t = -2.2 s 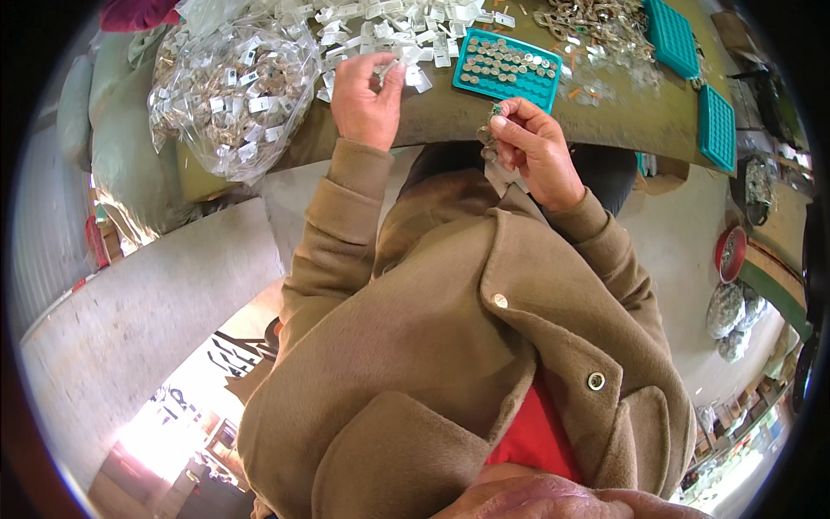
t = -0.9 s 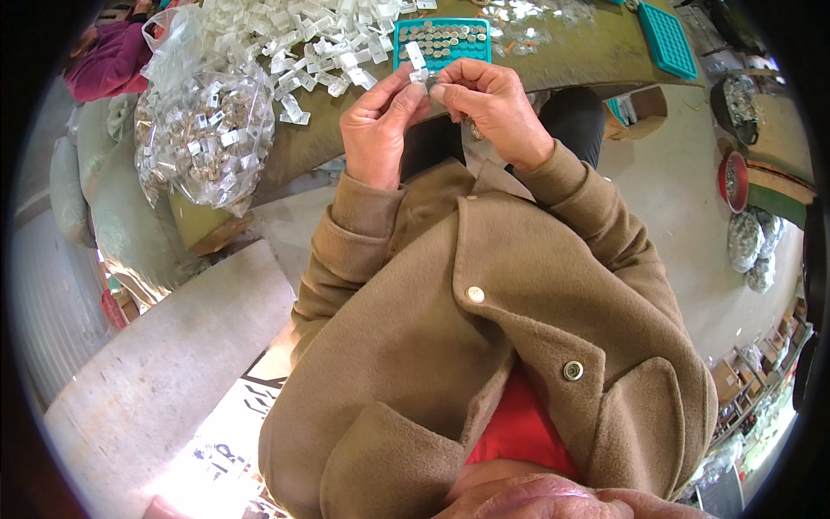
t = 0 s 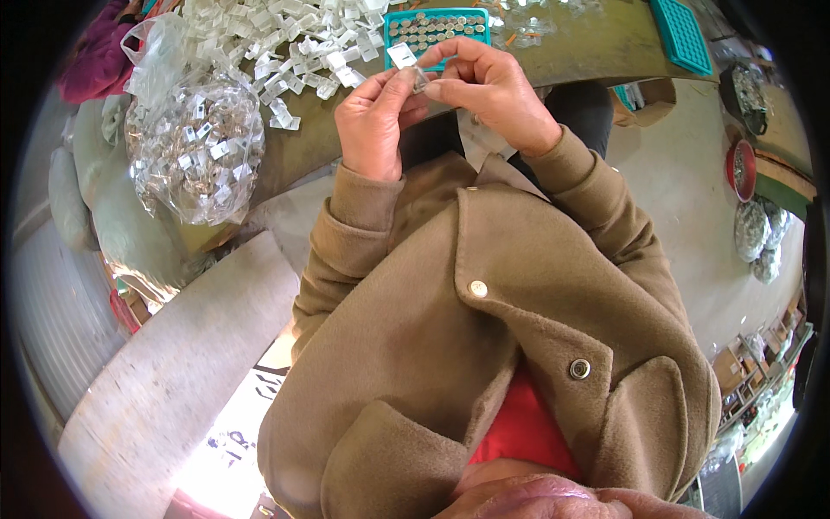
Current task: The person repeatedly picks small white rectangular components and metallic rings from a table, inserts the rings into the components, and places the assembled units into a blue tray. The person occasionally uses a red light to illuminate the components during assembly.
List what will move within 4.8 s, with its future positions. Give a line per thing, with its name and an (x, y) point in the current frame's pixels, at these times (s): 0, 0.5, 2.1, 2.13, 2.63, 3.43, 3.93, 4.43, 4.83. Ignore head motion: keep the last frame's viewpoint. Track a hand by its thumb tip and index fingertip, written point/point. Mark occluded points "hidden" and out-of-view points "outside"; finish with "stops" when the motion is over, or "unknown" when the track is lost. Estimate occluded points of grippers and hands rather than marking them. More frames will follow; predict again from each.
small white hinged plastic battery case: (409, 66) (392, 74) (408, 69) (408, 69) (414, 77) (376, 81) (397, 73) (423, 76) (430, 70)
coiled LED wire string with small circuit board: (475, 118) (471, 89) (446, 117) (446, 117) (437, 124) (419, 120) (429, 118) (448, 116) (463, 123)
left hand: (404, 73)/(410, 67) (378, 79)/(395, 71) (404, 87)/(415, 75) (405, 87)/(415, 75) (411, 95)/(419, 84) (372, 90)/(386, 85) (394, 86)/(405, 78) (423, 95)/(431, 84) (425, 96)/(425, 74)
right hand: (437, 83)/(430, 74) (438, 89)/(435, 77) (444, 52)/(442, 42) (442, 53)/(441, 44) (425, 91)/(425, 85) (411, 62)/(399, 59) (431, 49)/(422, 41) (437, 81)/(425, 75) (434, 78)/(433, 52)

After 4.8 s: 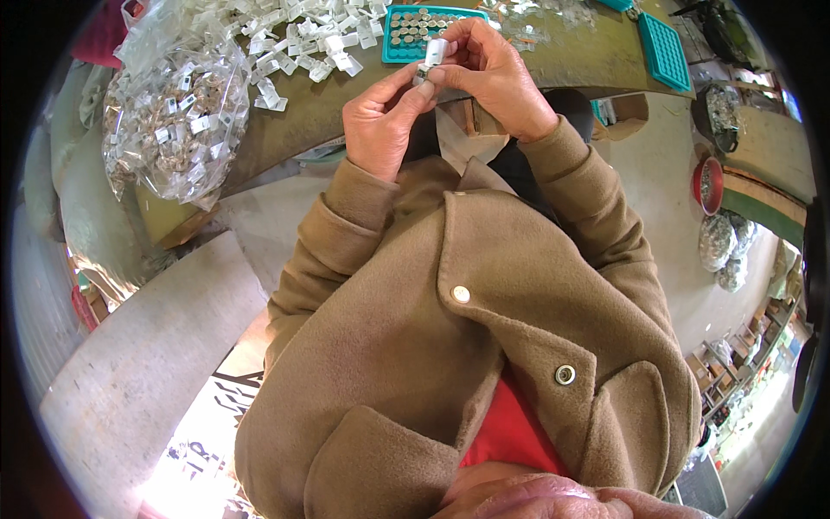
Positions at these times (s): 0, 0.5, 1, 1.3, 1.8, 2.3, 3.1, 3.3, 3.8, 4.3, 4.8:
small white hinged plastic battery case: (431, 61) (442, 71) (438, 78) (450, 91) (477, 110) (482, 109) (514, 110) (508, 110) (503, 123) (505, 118) (487, 86)
coiled LED wire string with small circuit board: (456, 115) (473, 126) (455, 118) (460, 127) (474, 130) (461, 153) hidden hidden hidden hidden (474, 143)
left hand: (423, 85)/(423, 65) (425, 82)/(439, 76) (414, 77)/(428, 77) (431, 81)/(452, 89) (474, 113)/(483, 112) (476, 108)/(490, 112) (510, 114)/(505, 108) (504, 118)/(492, 116) (495, 133)/(485, 132) (502, 126)/(491, 117) (468, 78)/(490, 87)
right hand: (434, 68)/(436, 44) (443, 63)/(431, 73) (447, 78)/(424, 65) (452, 103)/(444, 74) (511, 99)/(517, 67) (523, 90)/(534, 69) (520, 95)/(522, 65) (521, 96)/(522, 70) (517, 96)/(520, 77) (531, 86)/(532, 78) (532, 76)/(517, 63)

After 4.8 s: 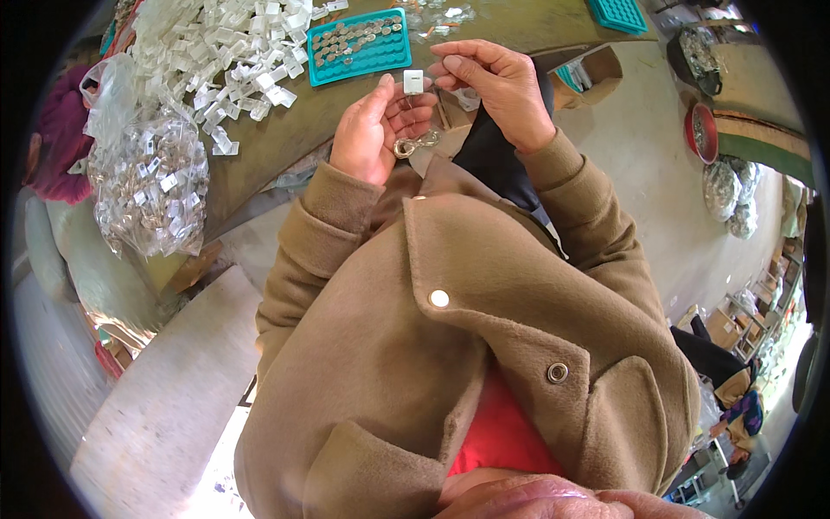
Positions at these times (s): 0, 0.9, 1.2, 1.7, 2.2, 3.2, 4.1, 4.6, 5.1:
small white hinged plastic battery case: (414, 82) (379, 93) (378, 91) (367, 84) (374, 72) hidden hidden hidden hidden
coiled LED wire string with small circuit board: (414, 143) (386, 158) (384, 152) (369, 148) (375, 129) (305, 89) (325, 146) (336, 175) hidden
coiled LED wire string with small circuit board: hidden hidden hidden hidden hidden outside (325, 76) (353, 109) (352, 129)
left hand: (390, 80)/(418, 82) (360, 93)/(387, 91) (360, 92)/(383, 93) (348, 83)/(369, 81) (372, 78)/(378, 82) (280, 47)/(280, 31) (323, 72)/(323, 70) (337, 122)/(346, 122) (268, 108)/(259, 107)
right hand: (454, 59)/(438, 50) (401, 66)/(391, 69) (387, 79)/(381, 77) (379, 71)/(373, 71) (386, 70)/(394, 69) outside (327, 63)/(330, 62) (354, 74)/(356, 73) (341, 101)/(348, 102)

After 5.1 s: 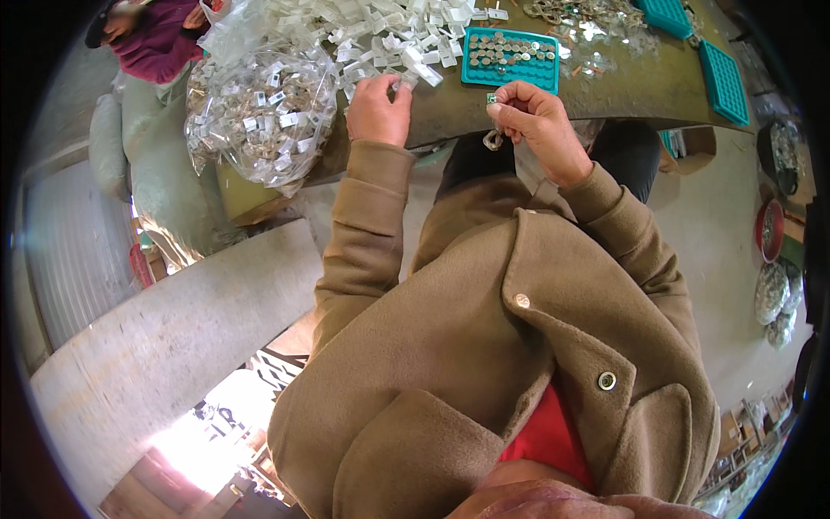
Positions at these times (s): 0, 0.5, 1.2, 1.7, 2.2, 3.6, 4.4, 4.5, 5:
coiled LED wire string with small circuit board: hidden hidden (454, 152) (453, 148) (453, 144) (492, 150) (489, 146) stops
small white hinged plastic battery case: (403, 80) (436, 82) (460, 88) (477, 74) (451, 86) (507, 88) (512, 75) stops
coiled LED wire string with small circuit board: (494, 135) (461, 116) (485, 132) (491, 131) (492, 129) (541, 124) (529, 120) (528, 119) (520, 114)
left hand: (407, 85)/(398, 80) (428, 93)/(435, 86) (451, 98)/(449, 77) (471, 97)/(467, 78) (445, 89)/(453, 83) (508, 100)/(514, 95) (510, 90)/(516, 82) (510, 90)/(515, 80) (514, 91)/(509, 76)
right hand: (492, 106)/(497, 109) (448, 85)/(449, 86) (479, 91)/(477, 95) (477, 95)/(481, 98) (485, 102)/(485, 88) (550, 57)/(552, 51) (524, 86)/(531, 75) stops

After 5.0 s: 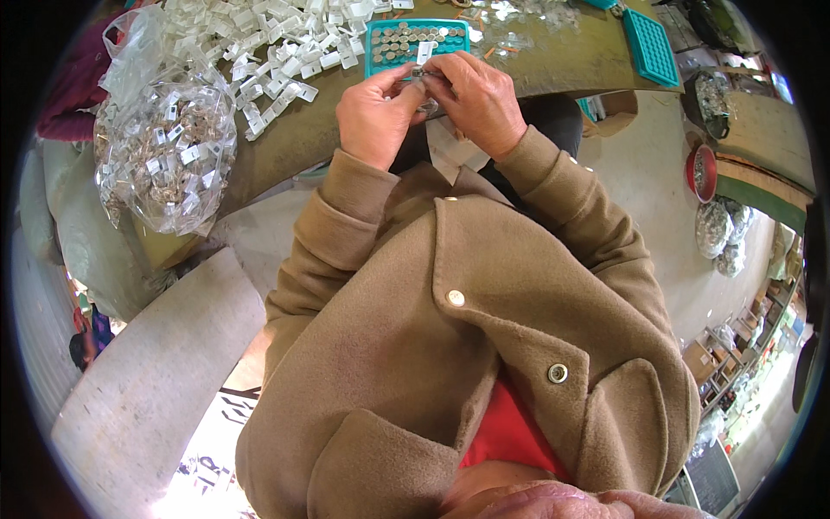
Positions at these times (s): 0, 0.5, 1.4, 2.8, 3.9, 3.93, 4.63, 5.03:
small white hinged plastic battery case: hidden hidden hidden hidden (413, 149) (414, 151) (436, 152) (432, 149)
coiled LED wire string with small circuit board: (395, 148) (390, 152) (380, 146) (407, 164) (441, 182) (443, 185) hidden hidden
small white hinged plastic battery case: (423, 62) (419, 74) (378, 69) (414, 76) (438, 110) (436, 112) (459, 116) (459, 110)
coiled LED wire string with small circuit board: (431, 106) (434, 115) (407, 106) (442, 122) (448, 136) (450, 140) (465, 161) (469, 150)
left hand: (422, 83)/(416, 67) (420, 94)/(422, 83) (375, 80)/(383, 79) (408, 93)/(417, 85) (419, 103)/(433, 111) (423, 106)/(436, 114) (452, 108)/(469, 119) (442, 105)/(461, 111)
right hand: (431, 78)/(435, 68) (433, 87)/(433, 80) (413, 64)/(408, 59) (416, 76)/(422, 82) (445, 117)/(438, 97) (447, 122)/(441, 102) (511, 104)/(510, 91) (514, 94)/(514, 87)

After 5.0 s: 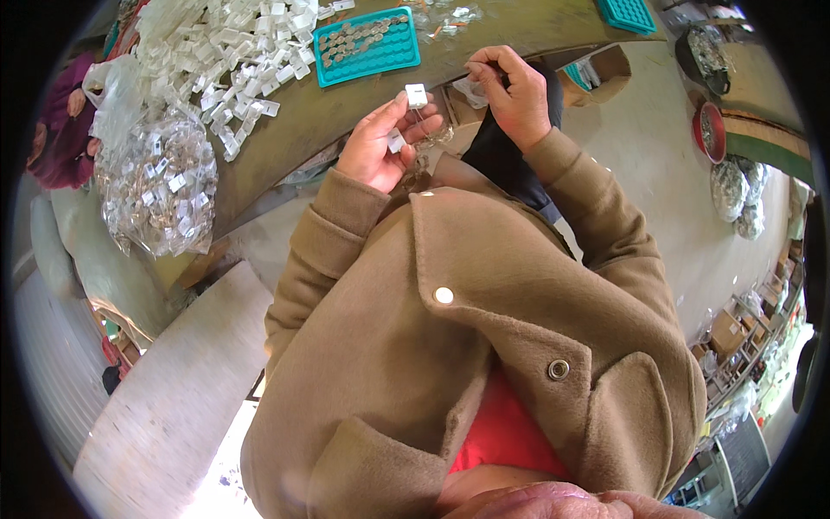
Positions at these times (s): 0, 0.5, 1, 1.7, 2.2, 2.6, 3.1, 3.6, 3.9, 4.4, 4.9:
small white hinged plastic battery case: (396, 140) (383, 149) (378, 148) hidden hidden hidden hidden hidden hidden hidden hidden
coiled LED wire string with small circuit board: hidden (411, 184) (393, 181) hidden hidden hidden hidden hidden hidden hidden hidden
small white hinged plastic battery case: (416, 96) (401, 98) (391, 106) (381, 109) (146, 149) hidden hidden hidden hidden hidden hidden
coiled LED wire string with small circuit board: (434, 135) (414, 143) (410, 140) (390, 147) hidden hidden hidden hidden hidden hidden hidden
coiled LED wire string with small circuit board: hidden hidden hidden hidden outside outside (351, 4) (323, 52) (342, 78) (353, 103) (356, 139)
left hand: (396, 95)/(421, 97) (381, 93)/(406, 99) (376, 103)/(393, 105) (379, 107)/(385, 109) (130, 162)/(135, 145) (272, 109)/(286, 91) (303, 57)/(303, 31) (321, 63)/(313, 64) (341, 84)/(340, 79) (351, 113)/(352, 109) (265, 117)/(251, 109)
right hand: (471, 69)/(468, 62) (415, 86)/(409, 87) (401, 97)/(401, 95) (400, 108)/(392, 105) outside outside (353, 6)/outside (321, 36)/(312, 26) (345, 74)/(349, 70) (358, 82)/(361, 79) (347, 116)/(348, 111)

